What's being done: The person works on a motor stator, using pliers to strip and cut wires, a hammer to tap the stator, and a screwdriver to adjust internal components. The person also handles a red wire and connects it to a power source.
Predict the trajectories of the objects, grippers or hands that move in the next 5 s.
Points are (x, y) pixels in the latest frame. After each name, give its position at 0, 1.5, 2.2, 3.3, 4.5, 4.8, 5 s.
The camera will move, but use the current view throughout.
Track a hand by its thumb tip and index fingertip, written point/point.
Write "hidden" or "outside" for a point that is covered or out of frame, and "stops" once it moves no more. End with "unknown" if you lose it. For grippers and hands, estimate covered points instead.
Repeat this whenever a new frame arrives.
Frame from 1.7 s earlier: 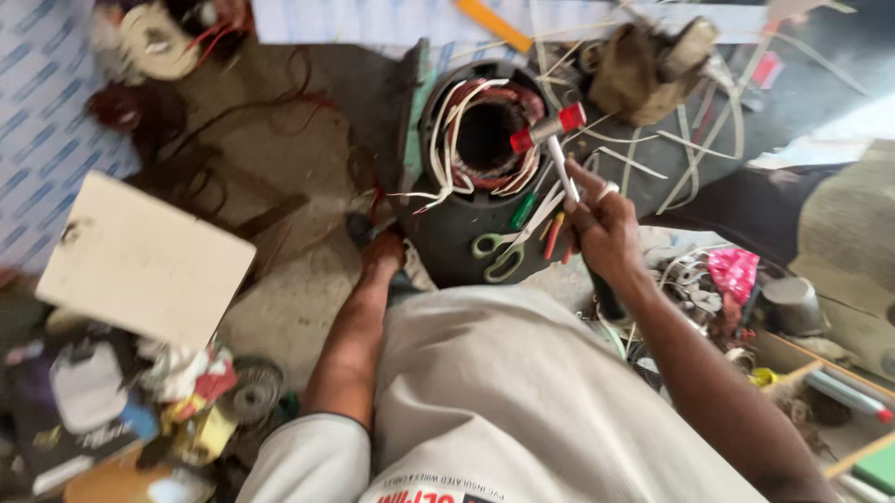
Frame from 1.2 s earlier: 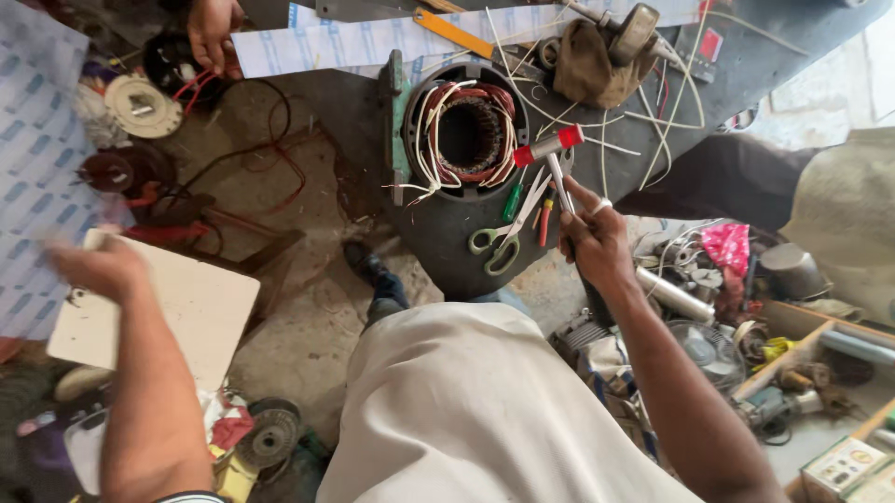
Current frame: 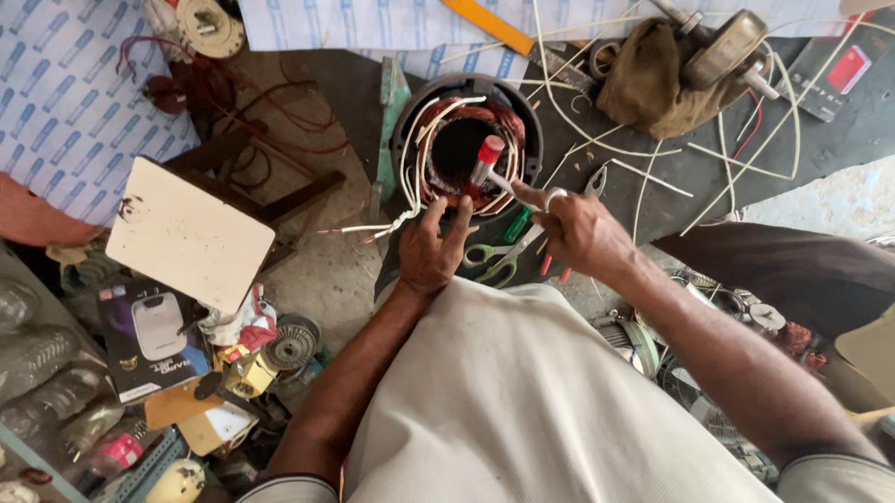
red-tipped hammer with black grip: (531, 204) (609, 176) stops
white-topped wooden stool: (190, 235) (190, 235) (186, 236) (396, 249) stops
green-handled scissors: (509, 254) (509, 254) (509, 254) (509, 254) (522, 261) (540, 239) (547, 238)
left hand: (470, 223)/(467, 202) (335, 222)/(329, 209) (234, 239)/(256, 236) (397, 286)/(400, 270) (333, 229)/(334, 222) (326, 226)/(329, 218) (356, 224)/(358, 217)
right hand: (546, 215)/(515, 178) (481, 255)/(492, 227) (613, 395)/(616, 385) (496, 373)/(490, 354) (437, 280)/(481, 273) (482, 256)/(520, 258) (482, 262)/(522, 270)

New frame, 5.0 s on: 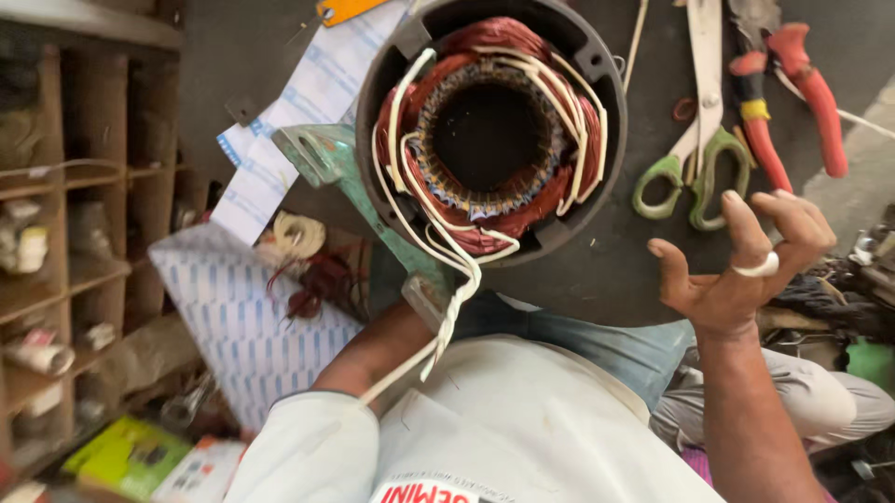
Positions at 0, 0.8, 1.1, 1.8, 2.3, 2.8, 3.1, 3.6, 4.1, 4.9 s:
red-handled pliers: (773, 70) (773, 70) (773, 70) (773, 70) (773, 70) (773, 70) (773, 70) (773, 70) (773, 70) (798, 23)
twisted white stator lead wires: (447, 328) (446, 309) (426, 262) (429, 263) (417, 285) (411, 288) (434, 288) (404, 315) stops
left hand: (492, 297)/(490, 288) (502, 263)/(477, 232) (442, 252)/(454, 245) (400, 261)/(423, 266) (312, 140)/(309, 122) (444, 265)/(470, 226) (432, 316)/(460, 254) (478, 280)/(535, 195) (475, 273)/(517, 234) (538, 202)/(573, 188)
right hand: (649, 238)/(724, 201) (558, 230)/(571, 202) (473, 231)/(495, 178) (459, 203)/(478, 187) (613, 248)/(646, 228) (566, 229)/(581, 214) (536, 212)/(539, 200) (540, 201)/(548, 197) (541, 201)/(548, 190) (786, 119)/(816, 85)

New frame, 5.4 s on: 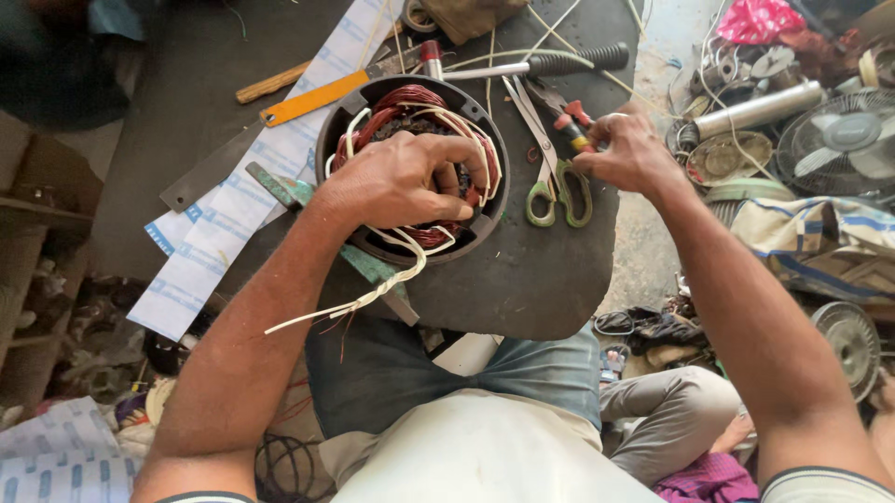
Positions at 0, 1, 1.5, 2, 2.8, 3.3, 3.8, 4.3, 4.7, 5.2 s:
red-handled pliers: (573, 119) (610, 212) (616, 167) (524, 274) (525, 265) (528, 267) (527, 267) (527, 248) stops
left hand: (466, 215)/(474, 191) (472, 214)/(465, 195) (467, 283)/(513, 283) (271, 202)/(264, 176) (310, 334)/(299, 332) (352, 330)/(344, 327) (355, 326)/(349, 323) (351, 337)/(343, 332) (359, 364)/(352, 355) (356, 376)/(348, 365)
right hand: (587, 160)/(596, 151) (608, 271)/(613, 240) (597, 235)/(612, 218) (518, 316)/(539, 303) (516, 306)/(538, 287) (518, 306)/(546, 296) (519, 309)/(543, 291) (518, 285)/(543, 270) (552, 359)/(552, 365) (507, 362)/(498, 354)

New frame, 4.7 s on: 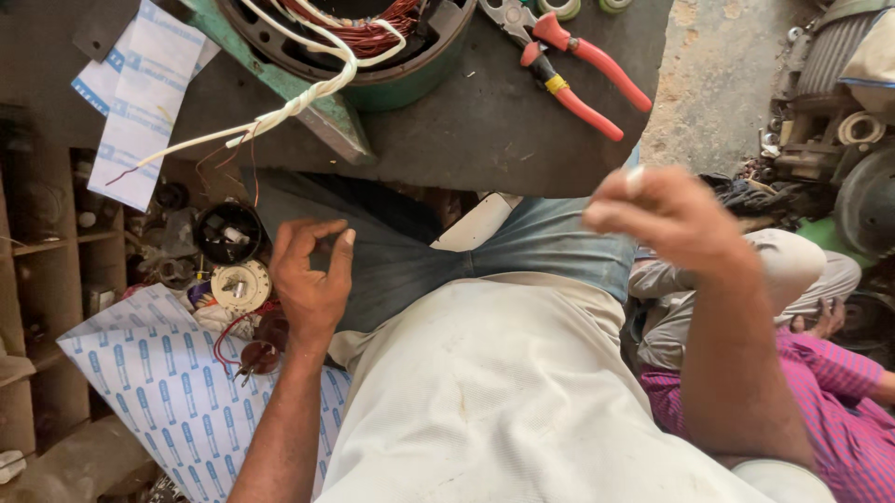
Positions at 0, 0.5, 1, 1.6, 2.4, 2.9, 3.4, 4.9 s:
red-handled pliers: (545, 47) (545, 47) (545, 47) (545, 47) (545, 47) (545, 47) (545, 47) (521, 104)
left hand: (350, 234)/(340, 224) (355, 250)/(344, 238) (360, 235)/(352, 225) (369, 235)/(361, 226) (427, 157)/(425, 149) (442, 188)/(449, 183) unknown
right hand: (583, 213)/(584, 222) (530, 227)/(521, 218) (536, 233)/(524, 224) (533, 238)/(527, 215) (510, 241)/(525, 208) (506, 223)/(526, 211) (539, 168)/(537, 178) (629, 141)/(529, 137)

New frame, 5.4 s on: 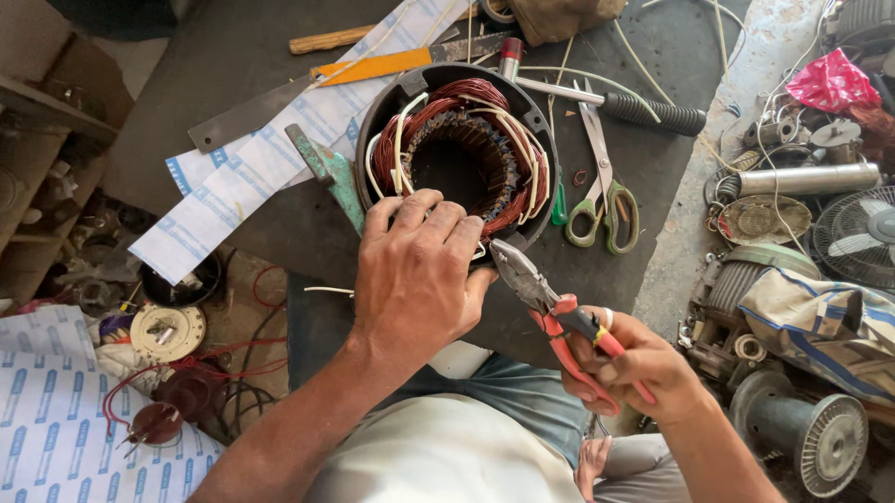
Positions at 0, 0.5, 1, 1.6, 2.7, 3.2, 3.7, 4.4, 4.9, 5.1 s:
red-handled pliers: (557, 313) (580, 341) (550, 325) (594, 334) (619, 251) (578, 172) stops
left hand: (488, 275)/(475, 223) (492, 278)/(476, 223) (491, 269)/(476, 222) (495, 279)/(480, 226) (494, 279)/(477, 223) (486, 261)/(479, 224) (484, 254)/(479, 221) (463, 263)/(475, 226) stops
right hand: (610, 372)/(594, 356) (602, 421)/(576, 373) (632, 392)/(607, 388) (643, 437)/(594, 408) (601, 305)/(609, 293) (507, 261)/(511, 242) (513, 240)/(509, 226) (514, 239)/(536, 213) (499, 232)/(509, 215) (485, 241)/(488, 228)

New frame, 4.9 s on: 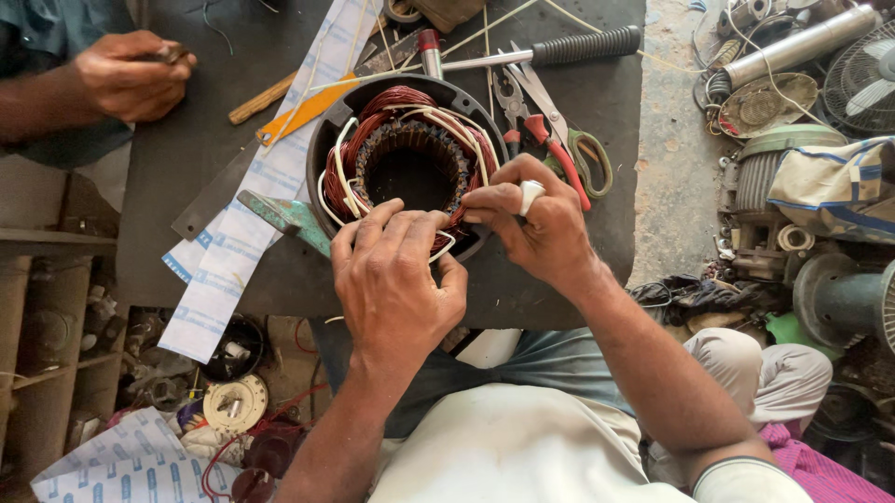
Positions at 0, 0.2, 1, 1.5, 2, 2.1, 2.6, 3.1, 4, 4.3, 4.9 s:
left hand: (441, 255)/(437, 215) (442, 254)/(436, 213) (437, 255)/(438, 217) (444, 254)/(437, 206) (452, 248)/(450, 218) (455, 240)/(448, 224) (450, 239)/(450, 241) (448, 227)/(447, 204) (443, 233)/(449, 223) (445, 240)/(445, 223) (452, 228)/(456, 220)
right hand: (466, 214)/(468, 195) (454, 227)/(453, 214) (465, 250)/(469, 242) (461, 221)/(463, 209) (470, 240)/(473, 227) (471, 232)/(472, 221) (457, 217)/(445, 202) (453, 239)/(461, 222) (447, 208)/(445, 205) (465, 217)/(454, 203) (498, 192)/(499, 191)

